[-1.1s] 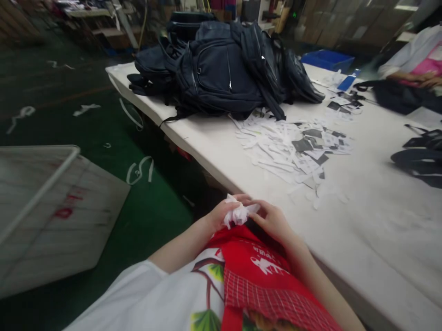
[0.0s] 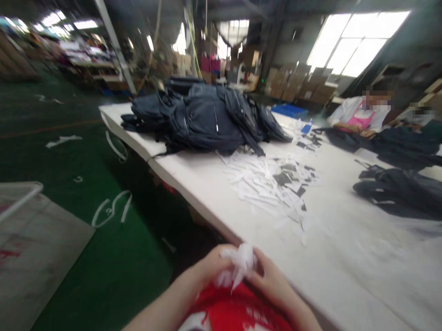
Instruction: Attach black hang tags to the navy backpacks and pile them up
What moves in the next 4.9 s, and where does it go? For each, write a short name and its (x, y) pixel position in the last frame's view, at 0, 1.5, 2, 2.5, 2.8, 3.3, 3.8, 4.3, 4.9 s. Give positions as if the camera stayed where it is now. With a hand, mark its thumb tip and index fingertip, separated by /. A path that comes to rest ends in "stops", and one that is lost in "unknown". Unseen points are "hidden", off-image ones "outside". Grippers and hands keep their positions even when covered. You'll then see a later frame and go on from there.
navy backpack: (206, 121) (216, 120) (201, 82) (167, 312) (227, 289) (215, 253) (246, 241) (237, 232) (234, 230)
crumpled white cloth: (240, 261) (192, 139) (160, 41) (162, 153) (243, 212) (263, 285) (187, 216) (235, 279) (245, 267)
small white packet: hidden hidden hidden hidden hidden hidden (296, 217) (296, 221) (296, 248)
left hand: (241, 265)/(243, 262) (191, 122)/(193, 125) (171, 44)/(163, 42) (177, 157)/(172, 154) (243, 212)/(243, 203) (269, 279)/(264, 257) (194, 211)/(192, 201) (240, 297)/(237, 271) (255, 264)/(251, 260)

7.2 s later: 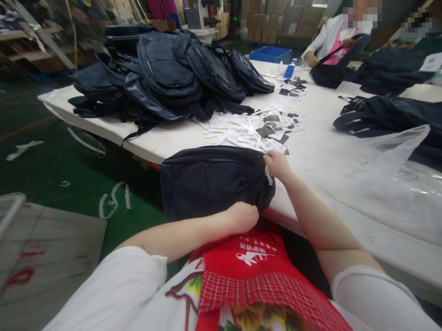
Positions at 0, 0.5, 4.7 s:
navy backpack: (216, 184) (220, 183) (241, 184)
small white packet: (269, 175) (275, 183) hidden
left hand: (254, 215)/(250, 217) (269, 192)/(266, 189) (233, 185)/(233, 173)
right hand: (266, 157)/(264, 160) (267, 167)/(268, 163) (245, 196)/(243, 202)

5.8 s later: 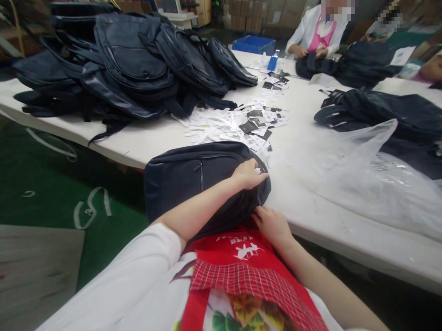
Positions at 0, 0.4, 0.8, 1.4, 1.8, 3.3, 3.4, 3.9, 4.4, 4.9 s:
navy backpack: (206, 184) (204, 189) (203, 189) (204, 189) (206, 189) (212, 194) (211, 192) (210, 192) (208, 192) (203, 189)
crumpled white cloth: (258, 171) hidden hidden hidden hidden hidden hidden hidden hidden (225, 186)
left hand: (262, 173)/(256, 169) (248, 174)/(247, 175) (247, 185)/(246, 187) (255, 197)/(256, 198) (261, 214)/(258, 212) (237, 167)/(237, 154) (236, 167)/(237, 154) (236, 166)/(237, 153) (236, 165)/(237, 153) (232, 176)/(239, 171)
right hand: (255, 215)/(256, 217) (259, 217)/(262, 222) (270, 194)/(273, 197) (271, 186)/(274, 188) (262, 165)/(269, 170) (243, 152)/(240, 149) (242, 151)/(240, 152) (248, 153)/(245, 156) (257, 165)/(253, 159) (233, 185)/(230, 184)

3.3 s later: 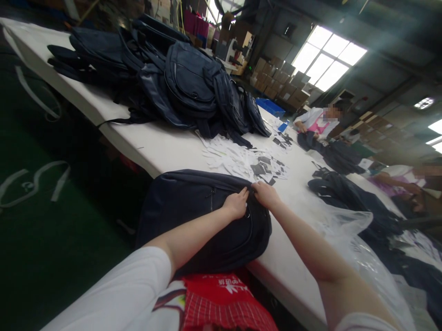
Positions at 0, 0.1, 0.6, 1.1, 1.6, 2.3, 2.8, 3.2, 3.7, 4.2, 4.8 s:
crumpled white cloth: hidden hidden hidden hidden (239, 224) (233, 264) (226, 244) (219, 233) (218, 232) (225, 243) (235, 236)
black and white hang tag set: hidden hidden hidden hidden hidden hidden hidden (266, 174) (273, 177) (303, 200) (255, 233)
left hand: (246, 204)/(248, 192) (245, 204)/(248, 192) (245, 203)/(248, 190) (246, 203)/(248, 191) (252, 217)/(254, 212) (240, 276)/(244, 270) (239, 244)/(228, 248) (232, 233)/(216, 237) (230, 233)/(217, 239) (243, 223)/(239, 237) (256, 218)/(249, 222)
right hand: (256, 193)/(253, 188) (255, 191)/(251, 191) (260, 196)/(256, 197) (270, 211)/(266, 204) (250, 226)/(245, 224) (241, 259)/(237, 261) (279, 205)/(277, 205) (264, 179)/(269, 179) (278, 175)/(277, 177) (307, 203)/(308, 205) (260, 243)/(267, 220)

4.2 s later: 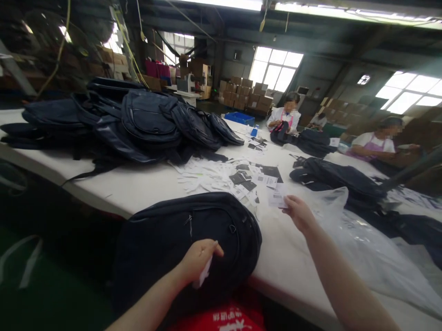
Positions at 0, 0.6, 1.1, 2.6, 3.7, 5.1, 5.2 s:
crumpled white cloth: (205, 270) (214, 259) (207, 264) (218, 257) (224, 263) (223, 274) (229, 281)
black and white hang tag set: (278, 196) (233, 248) (229, 247) (237, 256) (233, 266) (239, 280) (245, 285)
left hand: (219, 241)/(221, 258) (230, 232)/(229, 238) (223, 236)/(223, 243) (224, 257)/(229, 239) (227, 265)/(227, 270) (235, 274)/(236, 256) (239, 283)/(243, 281)
right hand: (282, 197)/(284, 199) (241, 258)/(245, 229) (239, 260)/(237, 235) (247, 248)/(245, 245) (236, 259)/(236, 261) (252, 236)/(237, 238) (249, 236)/(239, 235)

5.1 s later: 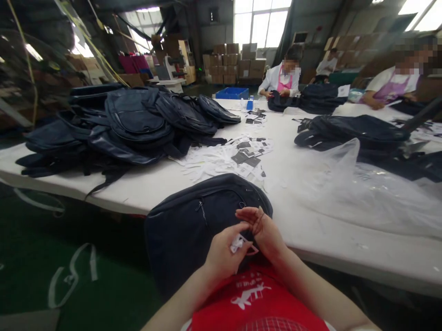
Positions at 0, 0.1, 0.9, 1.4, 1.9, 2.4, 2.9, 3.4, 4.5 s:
crumpled white cloth: (237, 244) (243, 248) (239, 209) (249, 209) (248, 210) (247, 216) (243, 222) (239, 221) (266, 218)
black and white hang tag set: (251, 246) (257, 249) (256, 215) (261, 215) (259, 217) (259, 231) (254, 235) (269, 221) (275, 207)
left hand: (247, 242)/(247, 227) (252, 248)/(256, 246) (257, 196)/(253, 203) (271, 199)/(261, 204) (268, 201)/(258, 205) (266, 216)/(261, 216) (259, 220)/(254, 221) (258, 211)/(257, 216) (274, 220)/(278, 210)
right hand: (258, 207)/(244, 211) (255, 208)/(246, 209) (262, 200)/(261, 196) (270, 203)/(262, 196) (269, 210)/(261, 204) (271, 202)/(273, 206) (296, 196)/(290, 197) (292, 234)/(280, 205) (281, 219)/(277, 194)

